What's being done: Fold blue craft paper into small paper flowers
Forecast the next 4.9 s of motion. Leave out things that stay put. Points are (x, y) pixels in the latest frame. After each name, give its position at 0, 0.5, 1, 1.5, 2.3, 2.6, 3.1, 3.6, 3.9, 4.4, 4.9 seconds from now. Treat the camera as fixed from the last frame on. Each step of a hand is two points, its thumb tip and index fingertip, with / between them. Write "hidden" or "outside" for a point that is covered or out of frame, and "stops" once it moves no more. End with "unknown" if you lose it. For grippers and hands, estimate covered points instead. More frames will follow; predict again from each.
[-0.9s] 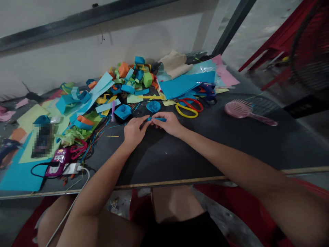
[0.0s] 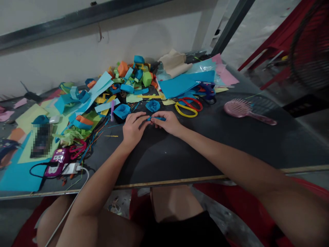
left hand: (149, 121)/(149, 117) (151, 122)/(148, 119) (151, 126)/(150, 124) (149, 124)/(149, 124) (147, 122)/(149, 122) (149, 122)/(147, 117) (148, 122)/(148, 117) (147, 120)/(149, 116) (147, 121)/(150, 117) (146, 120)/(148, 118) (147, 121)/(148, 122)

